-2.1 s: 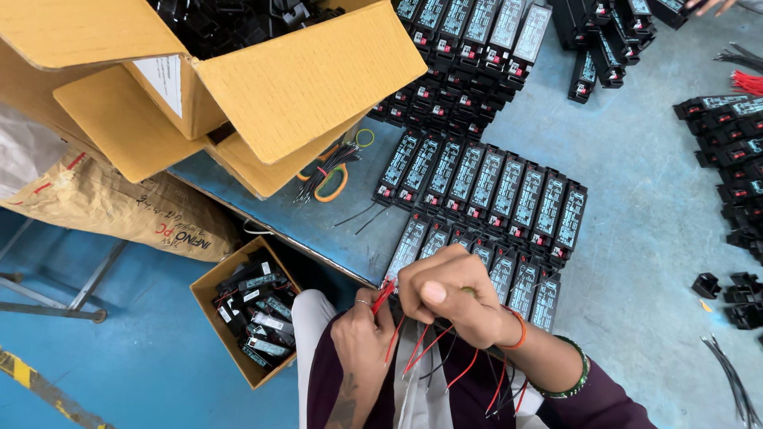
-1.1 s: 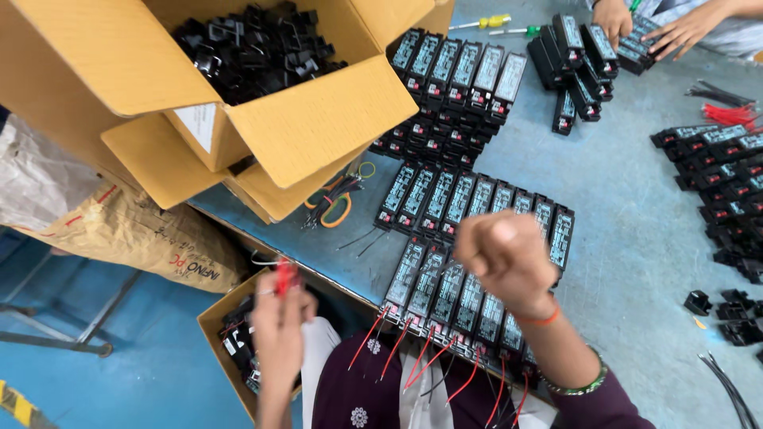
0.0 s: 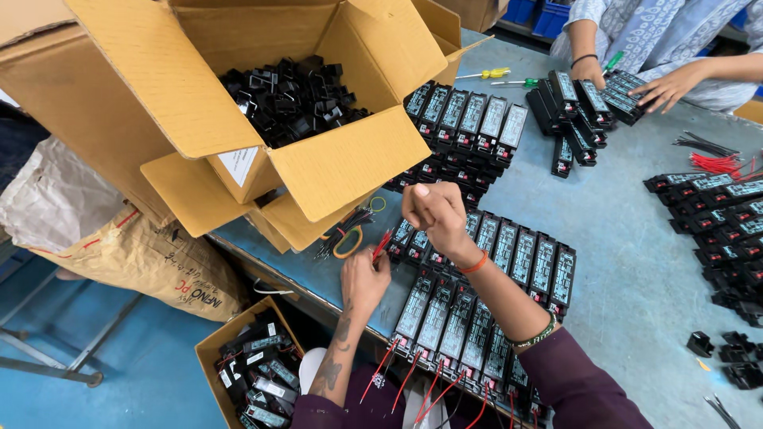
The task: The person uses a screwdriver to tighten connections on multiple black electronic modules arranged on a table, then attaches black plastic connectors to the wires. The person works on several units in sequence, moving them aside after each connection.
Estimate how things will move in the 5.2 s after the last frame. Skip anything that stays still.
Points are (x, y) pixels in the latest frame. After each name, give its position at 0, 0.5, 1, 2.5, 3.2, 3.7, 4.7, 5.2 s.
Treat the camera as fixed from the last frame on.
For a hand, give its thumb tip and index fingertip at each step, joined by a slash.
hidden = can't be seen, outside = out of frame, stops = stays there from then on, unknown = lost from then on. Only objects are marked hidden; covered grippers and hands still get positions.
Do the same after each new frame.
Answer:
bunch of red wires: (381, 247) (382, 246) (382, 246) (372, 242) (404, 251) (404, 251) (410, 253) (377, 234)
left hand: (384, 254)/(380, 256) (385, 253)/(381, 256) (385, 252)/(381, 256) (373, 250)/(368, 245) (405, 259)/(401, 261) (406, 257)/(401, 260) (409, 258)/(407, 260) (381, 240)/(377, 230)
right hand: (423, 188)/(434, 223) (421, 189)/(435, 222) (420, 188)/(436, 221) (452, 190)/(458, 225) (456, 199)/(459, 232) (454, 199)/(466, 233) (444, 194)/(455, 230) (448, 193)/(451, 229)

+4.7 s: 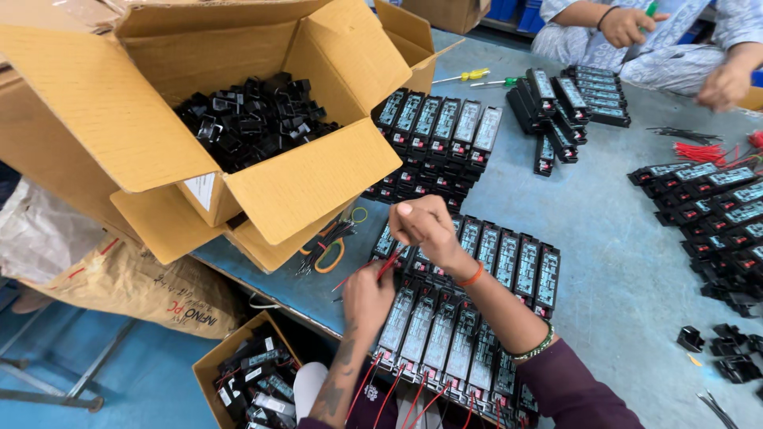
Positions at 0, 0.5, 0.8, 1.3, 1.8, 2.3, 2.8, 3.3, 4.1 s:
bunch of red wires: (389, 262) (349, 248) (406, 260) (400, 260) (408, 263) (408, 263) (415, 261) (418, 262) (393, 255)
left hand: (388, 267)/(387, 269) (353, 253)/(349, 243) (412, 267)/(413, 268) (404, 263)/(402, 263) (409, 268)/(404, 269) (410, 269)/(404, 271) (412, 269)/(408, 272) (414, 270)/(410, 273) (399, 256)/(394, 257)
right hand: (407, 205)/(423, 240) (412, 204)/(420, 239) (456, 204)/(468, 236) (454, 211)/(468, 242) (449, 214)/(465, 245) (444, 216)/(462, 246) (438, 213)/(458, 244) (439, 215)/(440, 250) (465, 211)/(477, 244)

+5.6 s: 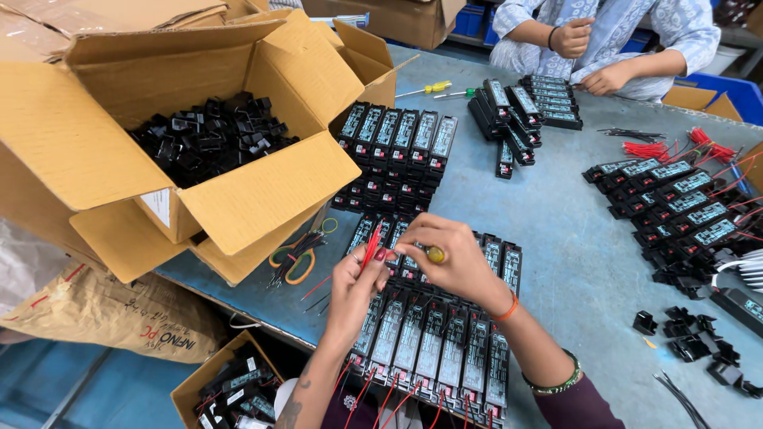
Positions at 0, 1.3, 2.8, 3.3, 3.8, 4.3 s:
yellow-handled screwdriver: (434, 255) (433, 245) (438, 234) (432, 236) (434, 236) (460, 240)
bunch of red wires: (371, 247) (392, 272) (398, 272) (398, 273) (397, 274) (391, 248)
left hand: (382, 256)/(393, 259) (398, 279)/(391, 283) (400, 277)/(392, 283) (400, 277)/(394, 282) (395, 277)/(394, 279) (390, 251)/(387, 238)
right hand: (400, 248)/(398, 242) (421, 228)/(439, 258) (422, 222)/(438, 253) (414, 225)/(431, 255) (412, 226)/(423, 257) (444, 229)/(463, 257)

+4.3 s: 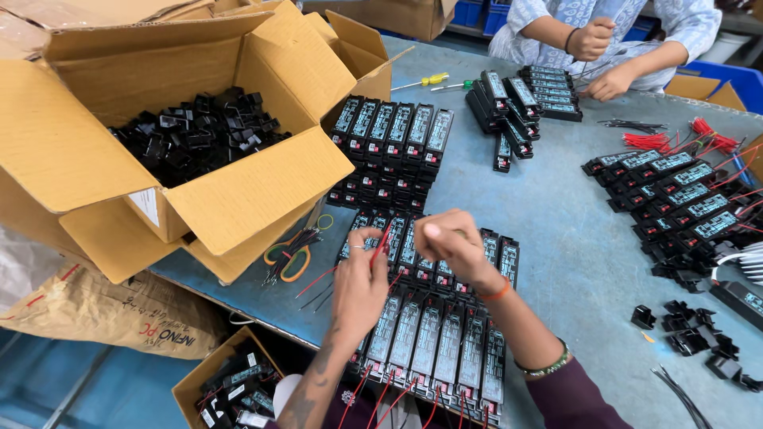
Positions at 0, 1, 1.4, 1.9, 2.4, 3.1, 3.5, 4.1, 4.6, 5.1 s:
yellow-handled screwdriver: (448, 238) (468, 243) (466, 240) (460, 239) (462, 238) (504, 249) (500, 247) (500, 247) (475, 254) (505, 242)
bunch of red wires: (380, 247) (415, 268) (419, 272) (421, 272) (379, 247) (426, 272) (427, 281) (432, 279) (417, 251) (421, 281)
left hand: (379, 250)/(377, 236) (409, 275)/(404, 276) (412, 277)/(406, 280) (413, 280)/(412, 278) (378, 259)/(378, 253) (427, 276)/(426, 261) (429, 284)/(423, 283) (430, 278)/(427, 280) (425, 261)/(434, 263) (428, 283)/(424, 286)
right hand: (432, 228)/(452, 255) (453, 235)/(471, 261) (449, 231)/(467, 258) (437, 231)/(453, 259) (439, 230)/(458, 258) (483, 241)/(501, 269) (478, 238)/(495, 267) (478, 237)/(492, 266) (436, 249)/(441, 245) (481, 220)/(473, 249)

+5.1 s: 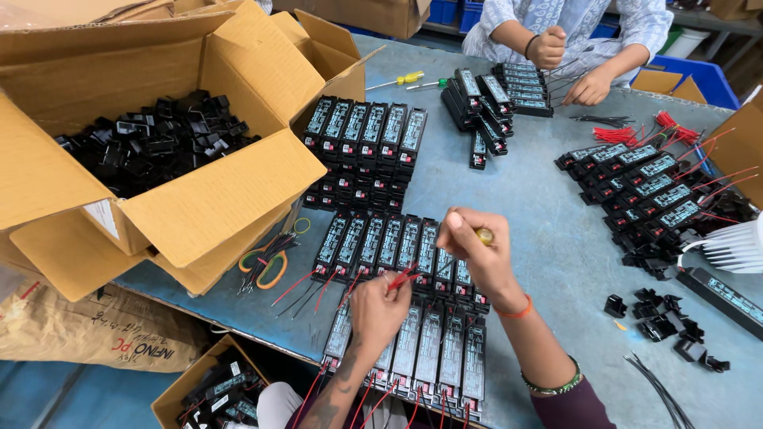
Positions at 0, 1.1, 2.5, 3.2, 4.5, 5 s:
yellow-handled screwdriver: (477, 238) (456, 248) (445, 242) (457, 243) (455, 248) (472, 247)
bunch of red wires: (399, 280) (408, 280) (418, 283) (422, 279) (418, 280) (385, 254)
left hand: (406, 282)/(402, 285) (407, 284)/(403, 279) (412, 286)/(409, 281) (413, 286)/(414, 282) (415, 280)/(414, 278) (383, 266)/(382, 250)
right hand: (452, 217)/(446, 247) (433, 236)/(439, 266) (415, 234)/(431, 262) (429, 233)/(442, 262) (424, 237)/(441, 264) (444, 233)/(449, 263)

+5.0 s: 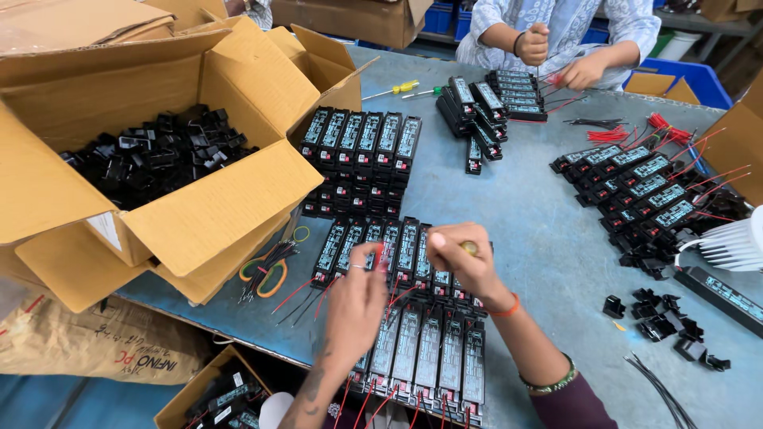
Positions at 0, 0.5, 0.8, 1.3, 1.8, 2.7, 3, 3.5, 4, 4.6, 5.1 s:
yellow-handled screwdriver: (465, 249) (495, 256) (488, 259) (480, 260) (481, 254) (480, 254) (481, 255) (476, 253) (474, 250) (478, 254) (506, 259)
bunch of red wires: (381, 259) (431, 279) (435, 287) (436, 287) (435, 285) (435, 284) (434, 283) (435, 282) (437, 284) (425, 280) (434, 270)
left hand: (380, 270)/(379, 255) (430, 292)/(425, 293) (431, 299)/(424, 295) (432, 295)/(424, 297) (432, 293)/(427, 295) (431, 292)/(426, 294) (430, 292)/(426, 295) (431, 289)/(427, 292) (435, 288)/(432, 292) (419, 286)/(418, 287) (431, 281)/(428, 257)
right hand: (437, 236)/(443, 266) (471, 243)/(488, 272) (463, 247)/(478, 273) (454, 251)/(463, 276) (456, 246)/(465, 271) (454, 248)/(466, 273) (455, 250)/(467, 274) (449, 249)/(463, 271) (446, 248)/(464, 271) (449, 248)/(465, 272) (481, 249)/(492, 275)

